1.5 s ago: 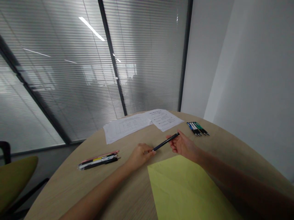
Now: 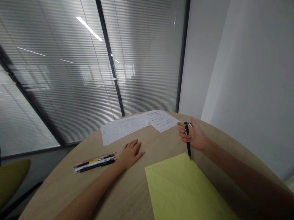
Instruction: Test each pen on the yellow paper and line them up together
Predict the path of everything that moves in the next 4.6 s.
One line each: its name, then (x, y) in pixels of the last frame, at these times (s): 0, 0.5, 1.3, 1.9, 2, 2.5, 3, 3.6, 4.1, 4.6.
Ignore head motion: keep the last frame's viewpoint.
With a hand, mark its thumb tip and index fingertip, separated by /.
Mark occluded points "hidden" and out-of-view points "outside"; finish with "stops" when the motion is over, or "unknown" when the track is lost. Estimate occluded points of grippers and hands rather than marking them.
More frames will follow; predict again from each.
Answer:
black click pen: (188, 141) (181, 144) (147, 145) (156, 145) stops
left hand: (143, 152)/(141, 144) (151, 153)/(151, 152) (159, 149)/(159, 149) (150, 148)/(149, 147) (151, 149)/(149, 149) (149, 148)/(149, 151) (149, 148)/(148, 149) stops
right hand: (187, 118)/(180, 124) (177, 131)/(179, 129) (164, 142)/(162, 154) (169, 138)/(174, 145) (169, 139)/(173, 146) (169, 143)/(169, 142) (168, 143)/(170, 145) (169, 141)/(173, 148) stops

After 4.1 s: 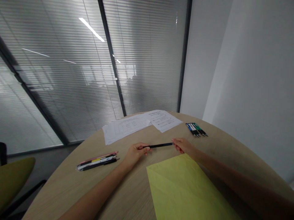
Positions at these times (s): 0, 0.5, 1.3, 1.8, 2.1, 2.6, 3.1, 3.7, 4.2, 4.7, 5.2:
black click pen: (157, 145) (157, 145) (158, 145) (152, 140) (151, 142) (156, 151) (158, 155) stops
small metal pen tip cone: hidden hidden hidden hidden hidden (173, 139) (171, 142) (162, 155) (173, 140) (175, 136) (176, 136)
left hand: (151, 148)/(151, 148) (151, 147)/(151, 148) (149, 145)/(148, 150) (142, 142)/(142, 145) (143, 143)/(143, 146) (147, 152)/(148, 153) (150, 154)/(151, 152) (161, 156)/(160, 160) (155, 152)/(155, 156) (150, 149)/(150, 152) (153, 152)/(154, 154)
right hand: (171, 139)/(175, 147) (171, 140)/(174, 146) (171, 140)/(171, 143) (174, 138)/(173, 136) (174, 140)/(174, 136) (174, 140)/(173, 139) (171, 144)/(170, 142) (163, 157)/(162, 156) (173, 140)/(172, 140) (177, 136)/(174, 137) (160, 150)/(157, 149)

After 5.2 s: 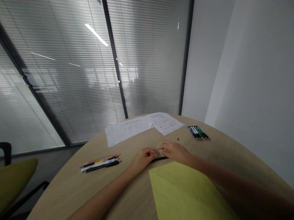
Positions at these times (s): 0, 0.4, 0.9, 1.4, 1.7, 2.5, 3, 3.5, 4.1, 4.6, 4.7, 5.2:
black click pen: (159, 159) (159, 159) (161, 159) (161, 158) (160, 156) (155, 150) (149, 143) (148, 145) (152, 148) (145, 144) (145, 146) (143, 145)
tiny pen spring: (156, 154) (157, 154) (167, 146) (175, 139) stops
pen ink refill: hidden hidden hidden hidden hidden (177, 146) (171, 138) (165, 142) stops
left hand: (156, 155)/(156, 157) (155, 155)/(156, 158) (156, 163)/(154, 160) (155, 161)/(155, 161) (154, 159)/(154, 159) (150, 152)/(150, 153) (147, 147)/(146, 150) (146, 148)/(145, 150) (149, 151)/(148, 151) (142, 147)/(142, 148) (141, 148)/(142, 147) (138, 146)/(140, 144)
right hand: (162, 153)/(159, 152) (160, 156)/(158, 156) (173, 139)/(173, 140) (175, 145)/(174, 147) (175, 156)/(175, 158) (188, 144)/(190, 148) (178, 139)/(179, 143) (168, 147)/(170, 148) (163, 145)/(159, 143) (176, 147)/(171, 144) (181, 149)/(176, 146) (187, 152)/(182, 151)

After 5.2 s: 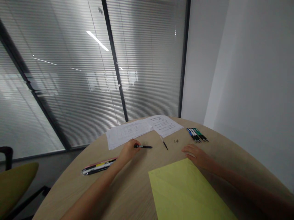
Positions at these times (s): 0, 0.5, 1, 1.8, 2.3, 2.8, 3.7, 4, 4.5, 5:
black click pen: (143, 147) (149, 142) (149, 153) (148, 153) (154, 162) (146, 148) (150, 155) (150, 156) (151, 157) (151, 157)
tiny pen spring: (175, 141) (175, 141) (175, 141) (175, 141) (175, 141) (175, 141) hidden hidden (169, 153) (170, 153)
pen ink refill: (164, 143) (164, 143) (164, 142) (171, 150) (172, 157) (156, 137) hidden hidden hidden hidden
left hand: (139, 149)/(141, 147) (144, 144)/(143, 147) (146, 155)/(147, 154) (144, 155)/(145, 154) (150, 167)/(151, 164) (143, 154)/(143, 152) (146, 157)/(147, 157) stops
right hand: (187, 154)/(181, 153) (184, 155)/(181, 156) (166, 147)/(167, 148) (179, 151)/(178, 153) (179, 155)/(176, 155) (181, 149)/(179, 146) (175, 142)/(175, 143) (174, 142)/(174, 143) (171, 155)/(170, 154) (173, 154)/(171, 153)

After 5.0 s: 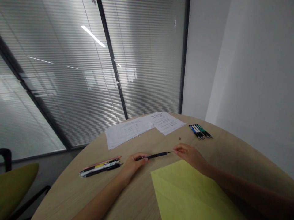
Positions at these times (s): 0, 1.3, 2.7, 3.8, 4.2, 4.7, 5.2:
black click pen: (153, 156) (155, 160) (156, 160) (161, 164) (159, 162) (160, 162) (161, 164)
small metal pen tip cone: (180, 139) (180, 139) (173, 155) hidden hidden hidden hidden
left hand: (149, 158)/(149, 157) (152, 163)/(153, 162) (152, 164)/(154, 162) (155, 167)/(159, 164) (154, 165)/(157, 163) (156, 166)/(159, 163) (156, 168)/(160, 165)
right hand: (175, 152)/(173, 151) (175, 151)/(171, 147) (173, 158)/(173, 156) (176, 152)/(179, 167) (175, 159)/(175, 159) (176, 156)/(174, 158) (177, 154)/(180, 165)

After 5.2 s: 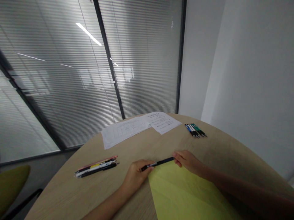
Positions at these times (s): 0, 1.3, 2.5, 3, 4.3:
black click pen: (157, 163) (156, 163) (168, 161) (192, 143) (170, 160)
left hand: (152, 167)/(156, 164) (151, 166)/(155, 164) (160, 182)/(162, 166) outside/(185, 203) (171, 185)/(169, 198)
right hand: (173, 153)/(176, 164) (173, 157)/(175, 160) (176, 154)/(177, 157) (178, 141)/(175, 143) (171, 155)/(166, 162)

